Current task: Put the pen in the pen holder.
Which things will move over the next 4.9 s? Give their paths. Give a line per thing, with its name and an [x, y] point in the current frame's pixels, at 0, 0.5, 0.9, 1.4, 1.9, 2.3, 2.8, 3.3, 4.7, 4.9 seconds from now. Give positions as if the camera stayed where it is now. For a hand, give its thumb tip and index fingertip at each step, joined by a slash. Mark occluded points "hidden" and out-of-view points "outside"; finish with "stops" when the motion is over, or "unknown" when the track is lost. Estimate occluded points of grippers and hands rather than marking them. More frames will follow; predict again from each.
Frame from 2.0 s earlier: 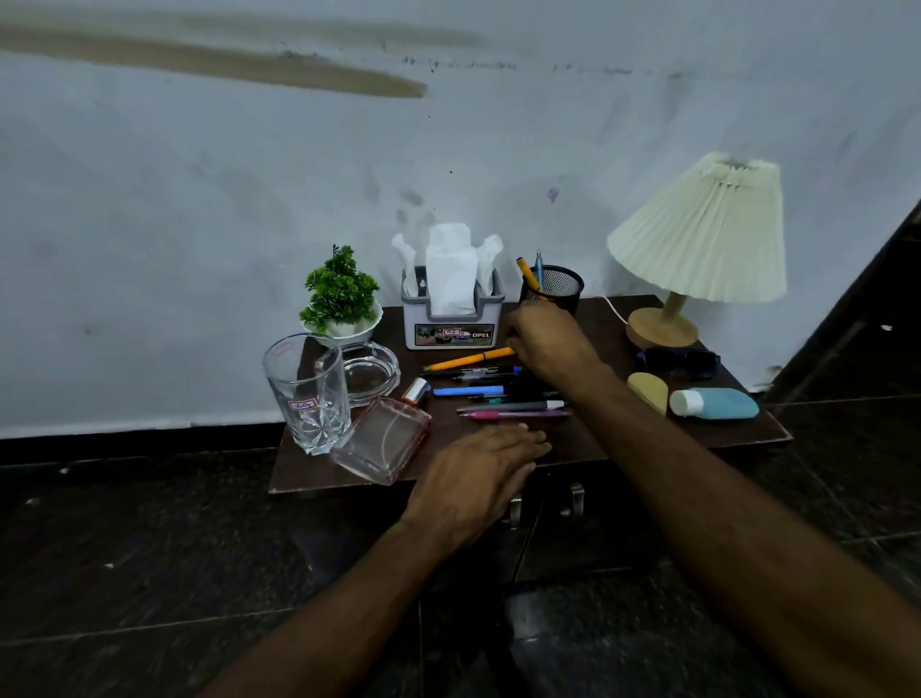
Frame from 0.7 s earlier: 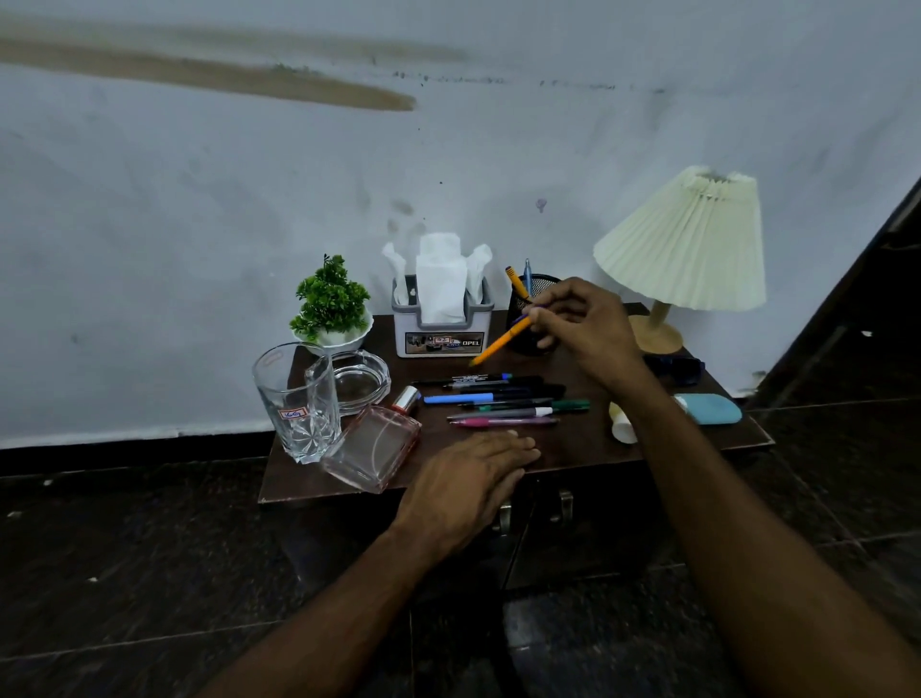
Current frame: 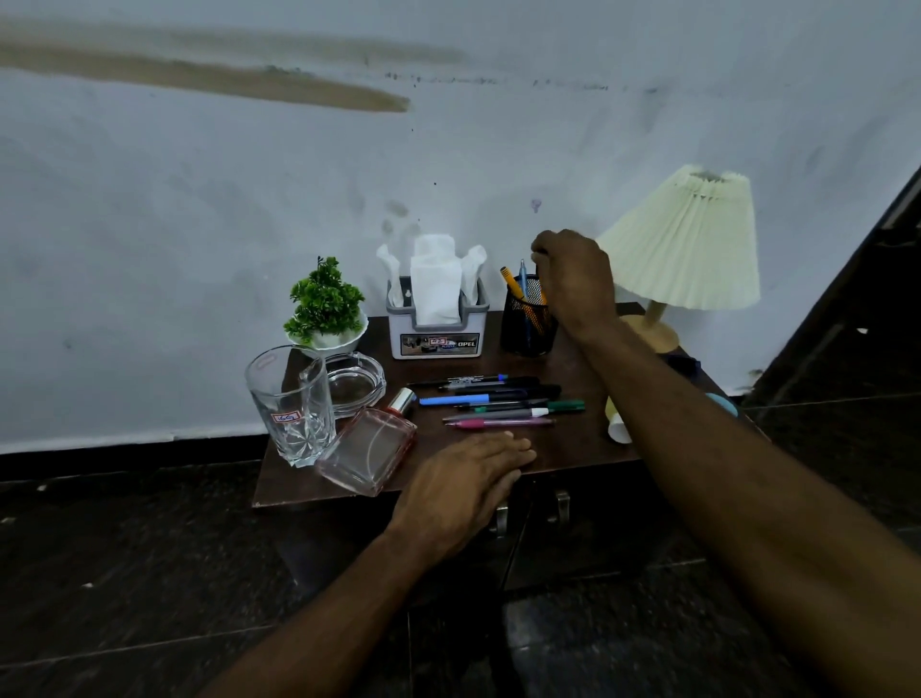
pink pen: [499, 423] [499, 423] [499, 423] [502, 424] [531, 400] [578, 261] [535, 296] [526, 275] stops
grey pen with white top: [498, 414] [498, 414] [498, 414] [498, 414] [498, 414] [498, 414] [498, 414] [498, 414] [560, 344] [582, 270]
right hand: [546, 252]/[543, 256] [558, 274]/[554, 264] [560, 421]/[559, 418] [556, 423]/[552, 417] [586, 384]/[586, 385] [623, 247]/[629, 248] [554, 257]/[557, 256] [543, 313]/[541, 310] [614, 345]/[613, 338] [635, 276]/[632, 270]

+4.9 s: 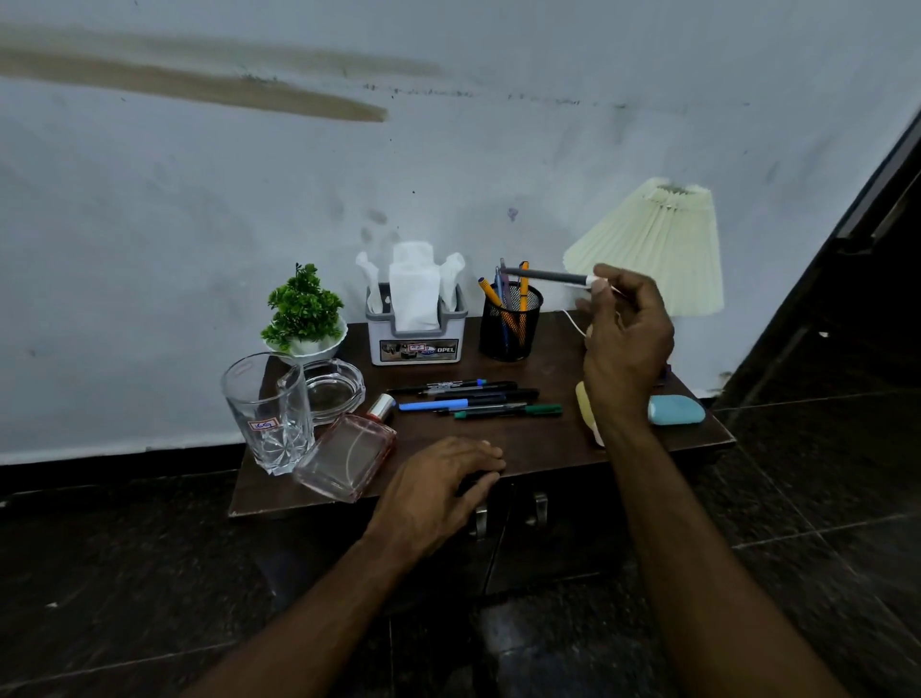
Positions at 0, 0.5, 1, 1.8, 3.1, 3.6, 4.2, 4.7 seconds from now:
grey pen with white top: [555, 278] [523, 295] [513, 291] [511, 283] stops
green-capped pen: [508, 412] [508, 412] [508, 412] [506, 414] [536, 273] [515, 279] [522, 284] [522, 284]
right hand: [606, 283]/[603, 277] [539, 260]/[543, 247] [518, 268]/[520, 255] [552, 413]/[543, 405] [547, 257]/[559, 235] [507, 275]/[518, 261] [530, 408]/[528, 406] [525, 408]/[519, 398]

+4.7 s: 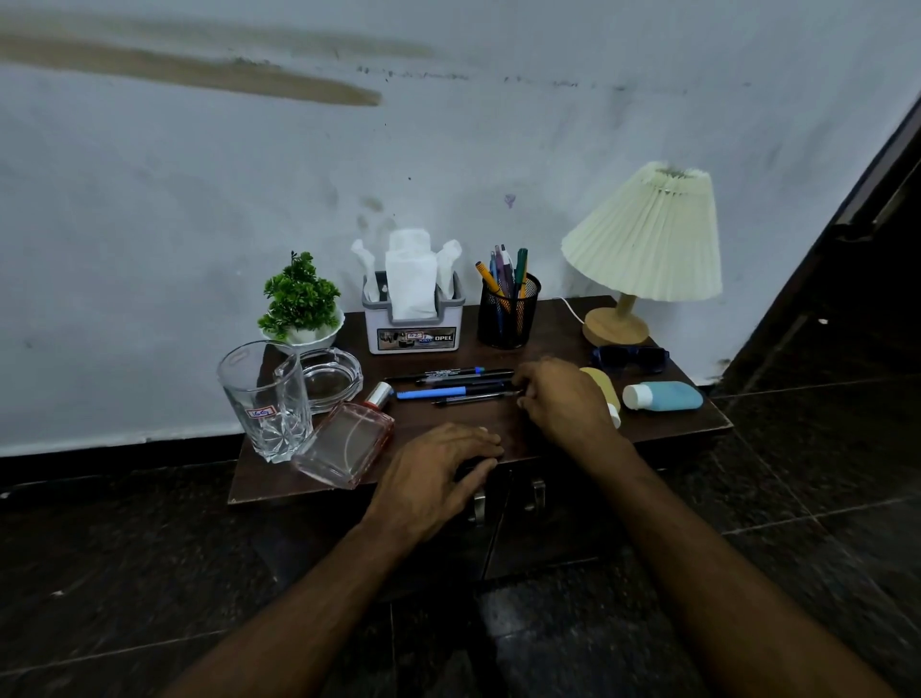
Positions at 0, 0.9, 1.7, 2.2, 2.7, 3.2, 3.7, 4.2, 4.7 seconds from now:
thin clear pen with black tip: [481, 397] [540, 279] [496, 281] [491, 270] [491, 270] [491, 270] [491, 270] [491, 270] hidden
blue pen with dark cap: [458, 391] [458, 391] [458, 391] [458, 391] [458, 393] [473, 390] [538, 283] [522, 268] [504, 284]
right hand: [522, 395]/[516, 385] [569, 288]/[574, 283] [503, 267]/[500, 263] [494, 385]/[490, 373] [499, 398]/[489, 385] [510, 396]/[509, 384] [579, 269]/[587, 262] [535, 234]/[548, 224] [508, 256]/[514, 248]

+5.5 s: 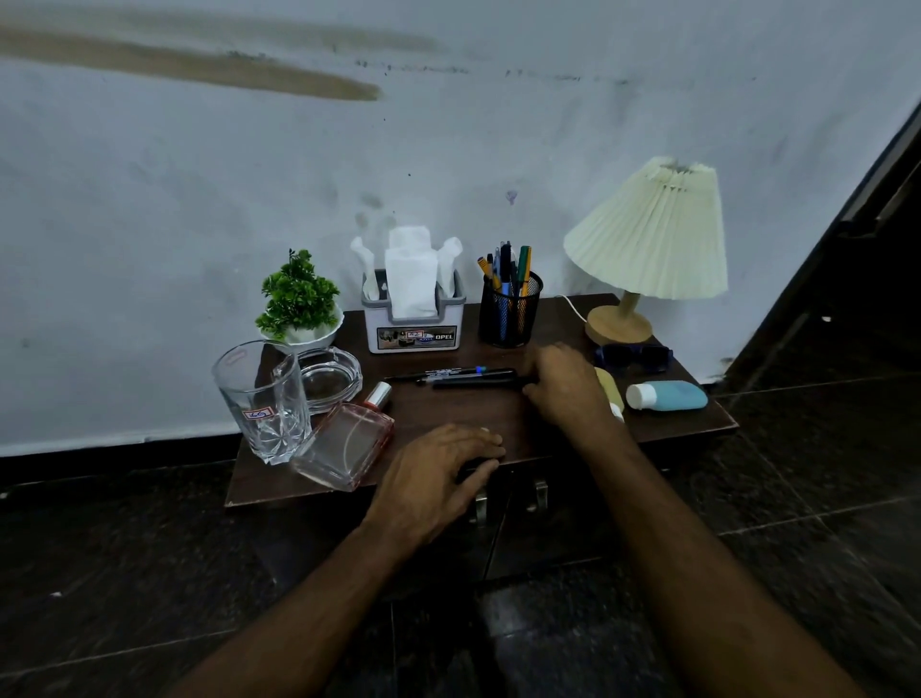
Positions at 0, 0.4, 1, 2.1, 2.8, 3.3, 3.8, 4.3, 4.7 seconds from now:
black pen: [485, 383] [491, 398] [551, 270] [537, 271] stops
clear pen with black cap: [466, 377] [466, 377] [466, 377] [466, 377] [473, 378] [543, 296] [524, 265] [509, 267] [512, 266]
right hand: [533, 386]/[533, 374] [540, 401]/[546, 402] [605, 275]/[607, 267] [530, 247]/[535, 225] [504, 387]/[504, 378] [580, 294]/[587, 281] [533, 247]/[542, 236] [513, 251]/[513, 243] [481, 348]/[480, 342]

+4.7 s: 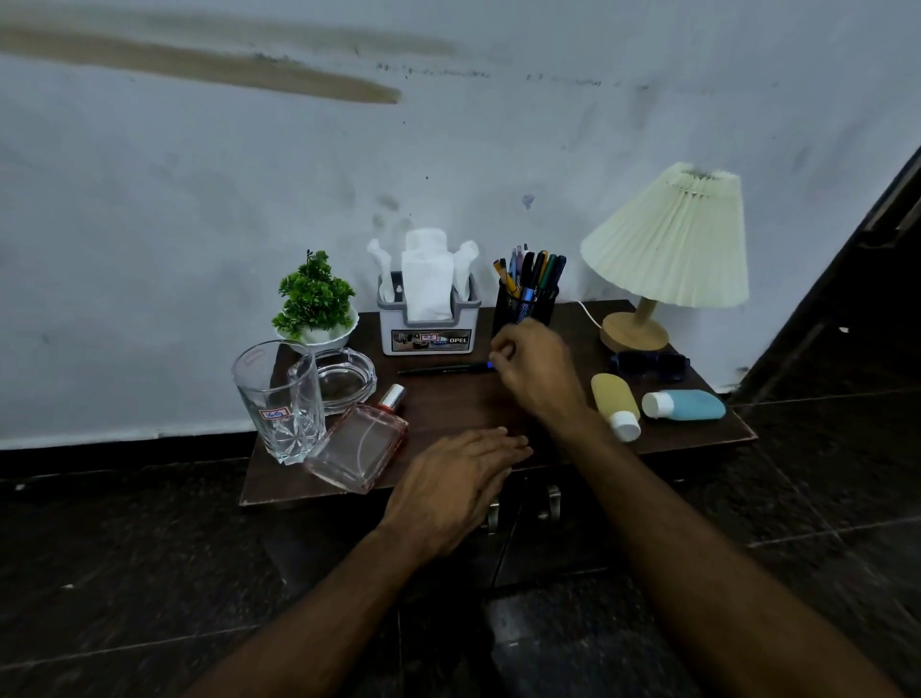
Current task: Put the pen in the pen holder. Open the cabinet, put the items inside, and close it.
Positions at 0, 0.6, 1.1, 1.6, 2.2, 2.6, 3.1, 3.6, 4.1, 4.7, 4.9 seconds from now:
dark pen with blue end: [448, 370] [477, 365] [552, 264] [522, 277] [520, 272] hidden hidden hidden hidden hidden hidden
dark wooden cabinet door: [587, 525] [587, 525] [587, 525] [587, 525] [587, 525] [587, 525] [587, 525] [670, 606] [701, 628] outside outside
left hand: [507, 466]/[529, 443] [508, 464]/[528, 443] [508, 464]/[527, 446] [508, 464]/[528, 445] [508, 464]/[528, 443] [509, 466]/[529, 444] [523, 508]/[522, 440] [520, 547]/[521, 436] [520, 557]/[521, 439] [530, 557]/[520, 440] [530, 556]/[521, 440]
right hand: [495, 352]/[494, 346] [505, 361]/[505, 355] [567, 245]/[576, 234] [524, 261]/[529, 254] [530, 260]/[532, 233] [577, 458]/[573, 442] [556, 498]/[566, 493] [562, 494]/[569, 510] [592, 502]/[659, 531] [646, 585]/[683, 559] [694, 618]/[708, 586]

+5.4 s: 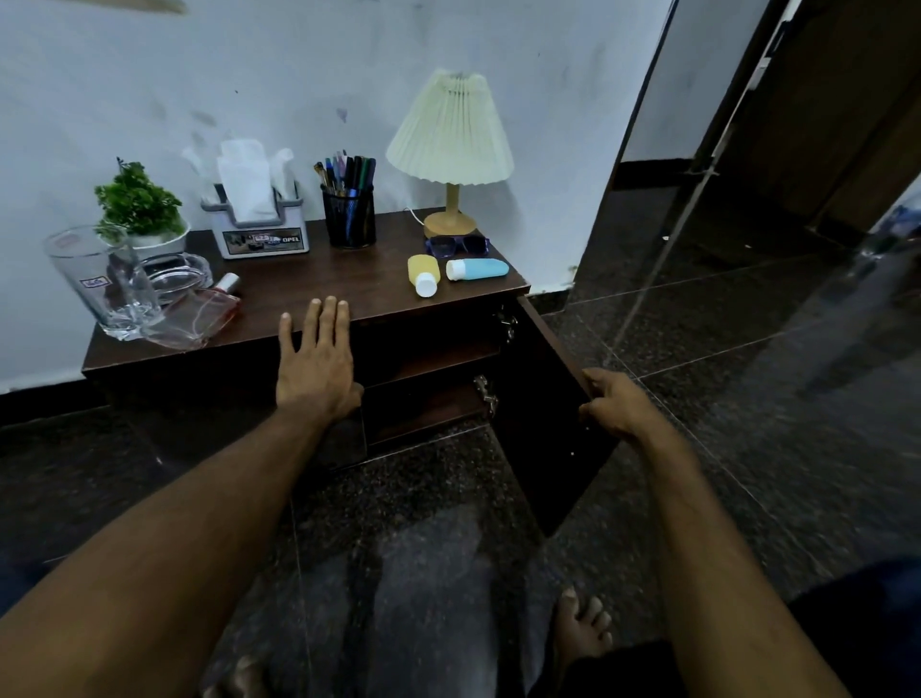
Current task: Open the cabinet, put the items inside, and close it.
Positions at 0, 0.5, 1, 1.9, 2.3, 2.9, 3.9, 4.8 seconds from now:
dark wooden cabinet door: [551, 413] [566, 405] [565, 405] [566, 378] stops
dark wooden cabinet door: [223, 410] [223, 410] [223, 410] [223, 410] [256, 430] [236, 466] [124, 560] [79, 573]
left hand: [362, 384]/[337, 301] [358, 382]/[337, 303] [355, 382]/[336, 304] [337, 373]/[320, 358] [319, 367]/[292, 384] [310, 405]/[196, 431] [90, 598]/[87, 529] [73, 547]/[12, 459]
right hand: [587, 422]/[568, 393] [620, 415]/[597, 373] [615, 409]/[599, 370] [345, 288]/[331, 287] [331, 297]/[332, 297] [336, 317]/[333, 296] [321, 392]/[331, 314] [290, 377]/[325, 306]

